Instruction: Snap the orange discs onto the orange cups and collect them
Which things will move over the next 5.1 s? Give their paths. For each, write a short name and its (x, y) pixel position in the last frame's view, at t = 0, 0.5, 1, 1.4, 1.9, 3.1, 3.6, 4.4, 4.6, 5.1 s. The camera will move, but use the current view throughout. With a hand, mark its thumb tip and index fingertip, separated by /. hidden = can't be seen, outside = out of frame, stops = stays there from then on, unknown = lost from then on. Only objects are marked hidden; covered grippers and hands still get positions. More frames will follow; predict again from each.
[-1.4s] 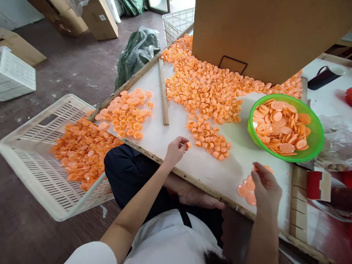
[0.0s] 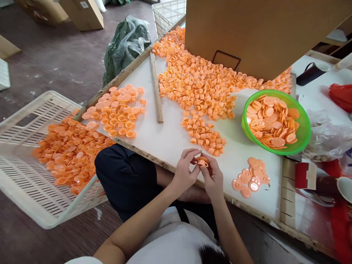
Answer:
orange disc: (203, 159) (202, 163) (207, 158) (200, 165) (201, 169) hidden hidden hidden hidden hidden
small orange cup: hidden hidden hidden hidden hidden hidden (193, 146) (200, 166) (199, 166) (201, 164)
orange disc: hidden hidden hidden hidden hidden (254, 162) (261, 169) (207, 168) (205, 166) (204, 166)
left hand: (198, 165)/(202, 152) (199, 168)/(202, 162) (203, 167)/(203, 158) (202, 167)/(202, 158) (200, 171)/(203, 164) (152, 135)/(148, 127) (195, 141)/(194, 138) (199, 166)/(204, 162) (198, 169)/(205, 158) (200, 170)/(205, 155)
right hand: (204, 165)/(203, 154) (203, 168)/(204, 162) (208, 164)/(208, 158) (203, 167)/(204, 156) (203, 171)/(203, 161) (249, 160)/(251, 155) (254, 162)/(254, 160) (208, 165)/(206, 165) (206, 163)/(207, 162) (204, 165)/(206, 163)

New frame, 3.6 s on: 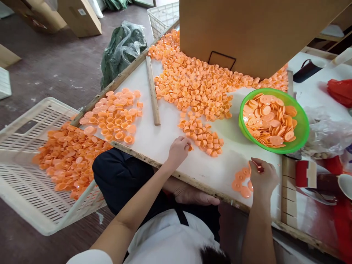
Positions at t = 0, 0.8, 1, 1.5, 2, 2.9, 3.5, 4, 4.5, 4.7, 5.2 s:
small orange cup: (190, 147) (196, 168) (196, 168) (197, 165) (203, 175) (201, 172) (158, 142) hidden hidden hidden hidden
orange disc: (259, 168) (203, 170) (201, 167) (200, 168) (205, 178) (201, 178) (158, 144) hidden hidden hidden hidden
small orange cup: hidden hidden hidden hidden hidden hidden hidden hidden (201, 157) (202, 163) (203, 166)
orange disc: hidden hidden hidden hidden hidden hidden hidden (254, 166) (217, 167) (206, 166) (207, 170)
left hand: (192, 142)/(191, 140) (196, 168)/(200, 163) (194, 171)/(201, 160) (197, 172)/(201, 156) (202, 181)/(209, 168) (203, 182)/(202, 170) (161, 145)/(158, 139) (197, 148)/(201, 141) (199, 158)/(199, 154) (201, 165)/(200, 160) (204, 172)/(204, 165)
right hand: (252, 161)/(252, 159) (204, 167)/(202, 166) (202, 165)/(203, 164) (201, 166)/(202, 165) (204, 176)/(206, 167) (206, 179)/(204, 167) (234, 162)/(237, 155) (250, 166)/(254, 160) (219, 166)/(222, 162) (205, 166)/(208, 162) (207, 168)/(206, 160)

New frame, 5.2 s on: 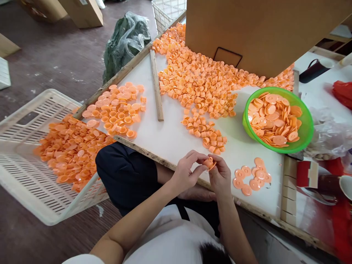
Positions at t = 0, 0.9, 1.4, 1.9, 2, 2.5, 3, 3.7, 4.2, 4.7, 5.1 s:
small orange cup: (208, 162) (208, 164) (206, 160) (201, 156) (173, 138) (139, 134) stops
orange disc: (212, 166) (209, 169) (206, 163) (201, 158) (173, 140) (139, 136) stops
small orange cup: hidden hidden hidden hidden hidden hidden (186, 142) (202, 162) (202, 161) (201, 163) (199, 159)
orange disc: hidden hidden hidden hidden hidden (259, 163) (258, 167) (205, 165) (204, 165) (201, 165) (199, 162)
left hand: (208, 168)/(209, 161) (209, 169)/(207, 162) (207, 163)/(204, 158) (198, 154)/(195, 149) (173, 140)/(170, 135) (186, 136)/(192, 131) (190, 142)/(186, 143) (202, 162)/(200, 165) (202, 166)/(202, 163) (202, 167)/(201, 166) (198, 159)/(197, 158)
right hand: (211, 165)/(210, 157) (210, 168)/(209, 162) (207, 162)/(206, 158) (206, 162)/(212, 150) (229, 160)/(233, 151) (257, 162)/(258, 158) (259, 163)/(262, 164) (206, 164)/(208, 161) (204, 164)/(205, 159) (203, 165)/(203, 162) (200, 164)/(205, 153)

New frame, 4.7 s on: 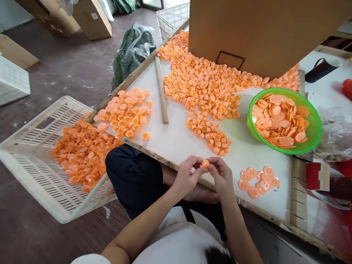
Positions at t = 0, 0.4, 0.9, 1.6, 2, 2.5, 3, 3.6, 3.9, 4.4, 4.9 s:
small orange cup: hidden hidden hidden (211, 157) (210, 161) (208, 156) (209, 159) (209, 159) (212, 163) (212, 171) (212, 176)
orange disc: hidden hidden (269, 171) (233, 167) (214, 164) (212, 158) (213, 160) (213, 160) (214, 166) (213, 176) (214, 181)
left hand: (206, 168)/(205, 167) (203, 159)/(201, 159) (177, 141)/(178, 136) (213, 157)/(210, 161) (210, 160)/(208, 164) (207, 155)/(206, 161) (210, 160)/(206, 164) (209, 162)/(207, 165) (211, 164)/(210, 167) (213, 182)/(214, 170) (212, 182)/(214, 176)
right hand: (208, 165)/(207, 163) (205, 165)/(209, 154) (268, 169)/(272, 165) (237, 167)/(238, 165) (215, 162)/(216, 163) (213, 162)/(216, 162) (215, 164)/(214, 166) (212, 164)/(213, 165) (210, 167)/(217, 155) (208, 179)/(214, 170) (209, 186)/(215, 173)

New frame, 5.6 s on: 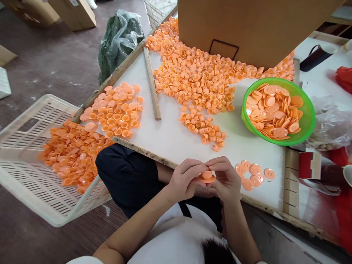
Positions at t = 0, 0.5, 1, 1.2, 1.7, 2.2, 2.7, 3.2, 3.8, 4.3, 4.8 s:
small orange cup: (207, 174) (207, 181) (191, 152) (141, 130) hidden hidden hidden hidden hidden hidden hidden
orange disc: (207, 179) (207, 187) (192, 154) (142, 133) hidden hidden hidden hidden hidden hidden hidden
small orange cup: (216, 147) (216, 147) (216, 147) (216, 147) (218, 149) (214, 153) (209, 155) (210, 163) (212, 172) (205, 161) hidden
orange disc: hidden hidden hidden (242, 167) (244, 165) (222, 154) (213, 155) (214, 166) (212, 178) (206, 164) hidden
left hand: (202, 180)/(209, 171) (203, 189)/(209, 177) (190, 154)/(192, 151) (146, 134)/(141, 127) (217, 153)/(223, 148) (214, 154)/(211, 157) (210, 158)/(210, 161) (209, 165)/(210, 169) (205, 174)/(213, 169) (203, 165)/(205, 163) (163, 133)/(164, 127)
right hand: (207, 179)/(211, 170) (206, 187)/(212, 178) (219, 161)/(222, 153) (237, 163)/(242, 160) (245, 165)/(249, 167) (226, 156)/(226, 157) (214, 162)/(215, 160) (212, 165)/(212, 154) (209, 179)/(217, 171) (206, 167)/(209, 158) (242, 163)/(246, 161)

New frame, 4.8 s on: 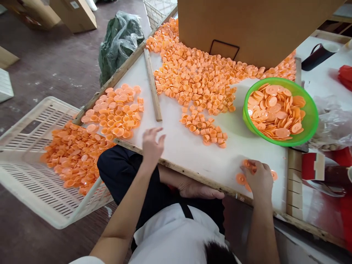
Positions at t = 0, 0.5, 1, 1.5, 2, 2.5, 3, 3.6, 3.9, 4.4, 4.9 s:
small orange cup: hidden (198, 136) (210, 161) (211, 165) (210, 173) (210, 179) (148, 134) hidden hidden hidden hidden
orange disc: (247, 164) (239, 162) (213, 165) (215, 169) (211, 178) (210, 184) (148, 136) hidden hidden hidden hidden
small orange cup: hidden hidden hidden hidden hidden hidden hidden (189, 127) (204, 144) (213, 160) (214, 167)
orange disc: hidden hidden hidden hidden hidden hidden (257, 169) (255, 169) (222, 159) (215, 164) (217, 171)
left hand: (164, 135)/(164, 129) (202, 134)/(200, 135) (208, 164)/(209, 166) (209, 170)/(211, 166) (212, 182)/(210, 170) (208, 184)/(211, 175) (152, 136)/(145, 128) (192, 127)/(190, 130) (202, 145)/(199, 147) (208, 161)/(209, 164) (214, 184)/(211, 167)
right hand: (244, 164)/(248, 162) (242, 163)/(241, 162) (213, 162)/(214, 161) (214, 167)/(217, 168) (215, 178)/(217, 179) (215, 183)/(213, 176) (251, 164)/(252, 161) (254, 171)/(259, 173) (224, 160)/(225, 159) (214, 163)/(216, 160) (215, 173)/(219, 164)

